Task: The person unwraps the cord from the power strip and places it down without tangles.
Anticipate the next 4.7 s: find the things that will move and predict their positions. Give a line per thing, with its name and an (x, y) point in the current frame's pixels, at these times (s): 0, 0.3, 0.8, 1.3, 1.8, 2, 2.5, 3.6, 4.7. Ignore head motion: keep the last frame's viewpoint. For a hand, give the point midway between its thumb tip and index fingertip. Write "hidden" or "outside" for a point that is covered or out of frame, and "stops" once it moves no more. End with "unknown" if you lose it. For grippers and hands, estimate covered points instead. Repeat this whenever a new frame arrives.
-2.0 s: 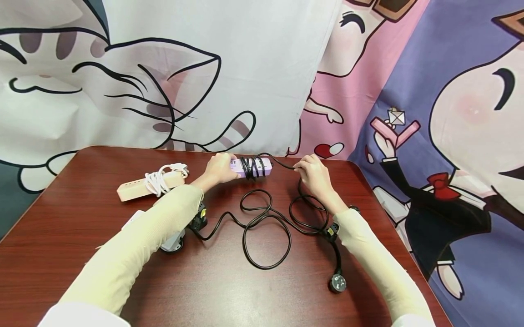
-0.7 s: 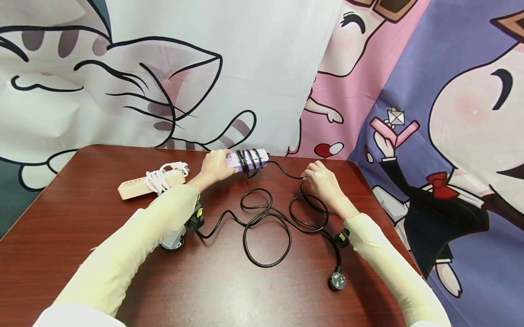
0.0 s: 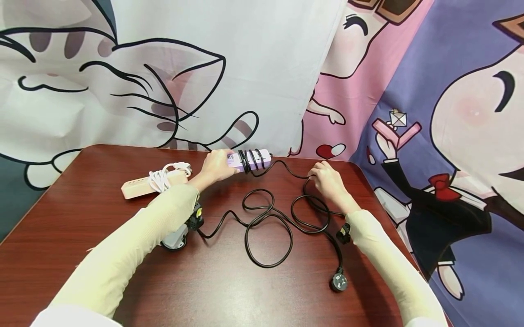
purple power strip with black cord: (247, 161) (249, 164) (251, 164) (252, 169) (251, 173) (249, 174) (247, 173) (241, 167) (242, 167)
left hand: (236, 162) (238, 164) (239, 165) (240, 169) (239, 173) (238, 174) (236, 172) (230, 167) (231, 168)
right hand: (310, 176) (313, 174) (311, 167) (310, 161) (309, 151) (309, 149) (313, 149) (324, 160) (313, 170)

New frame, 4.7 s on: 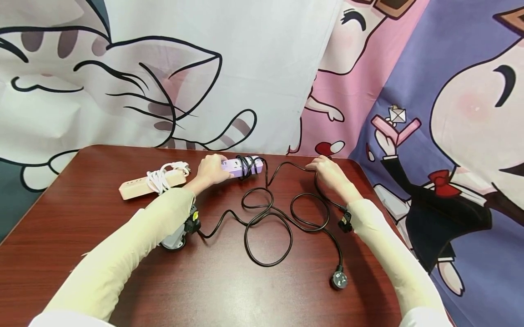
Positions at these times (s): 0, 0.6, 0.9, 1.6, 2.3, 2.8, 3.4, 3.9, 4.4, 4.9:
right hand: (312, 168) (292, 162) (282, 154) (260, 157) (264, 160) (267, 166) (271, 169) (274, 168) (279, 165) (280, 162)

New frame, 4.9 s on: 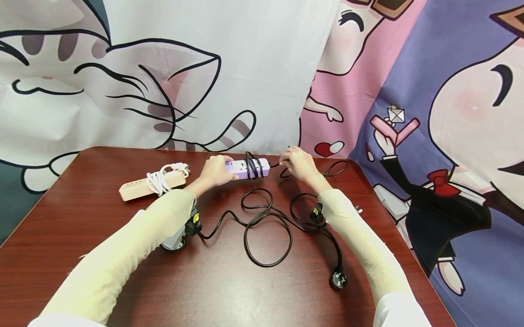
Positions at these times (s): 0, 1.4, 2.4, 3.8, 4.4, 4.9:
right hand: (279, 162) (282, 160) (282, 161) (292, 168) (297, 172) (300, 172)

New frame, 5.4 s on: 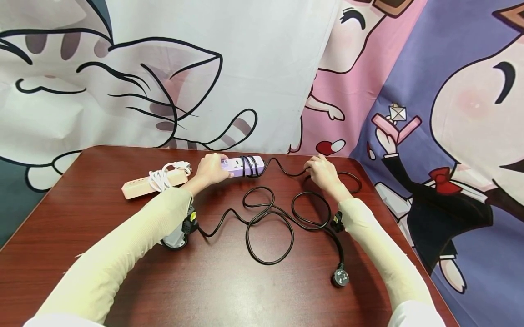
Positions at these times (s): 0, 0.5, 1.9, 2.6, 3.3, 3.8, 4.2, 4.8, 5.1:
right hand: (306, 169) (295, 168) (266, 171) (268, 176) (271, 167) (270, 165) (270, 164) stops

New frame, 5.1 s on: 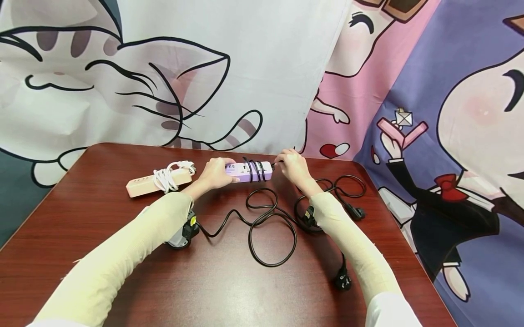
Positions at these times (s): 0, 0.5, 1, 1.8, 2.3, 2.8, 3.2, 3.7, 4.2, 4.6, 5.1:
purple power strip with black cord: (247, 172) (247, 174) (247, 174) (246, 173) (242, 171) (241, 169) (238, 166) (236, 163) (235, 162) (236, 163) (240, 165)
left hand: (237, 172) (236, 174) (237, 173) (235, 172) (232, 171) (229, 169) (226, 167) (225, 165) (224, 163) (225, 165) (229, 166)
right hand: (276, 162) (277, 161) (277, 159) (281, 159) (285, 161) (290, 165) (291, 169) (295, 172) (300, 173) (305, 173) (299, 168)

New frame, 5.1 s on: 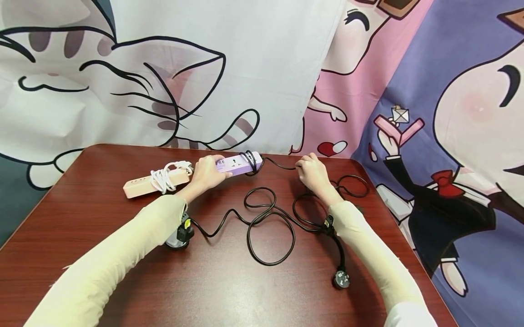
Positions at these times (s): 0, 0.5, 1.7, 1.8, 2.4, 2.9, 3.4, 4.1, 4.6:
right hand: (297, 166) (277, 164) (259, 169) (260, 170) (265, 175) (267, 169) (271, 163) (276, 156) (280, 158)

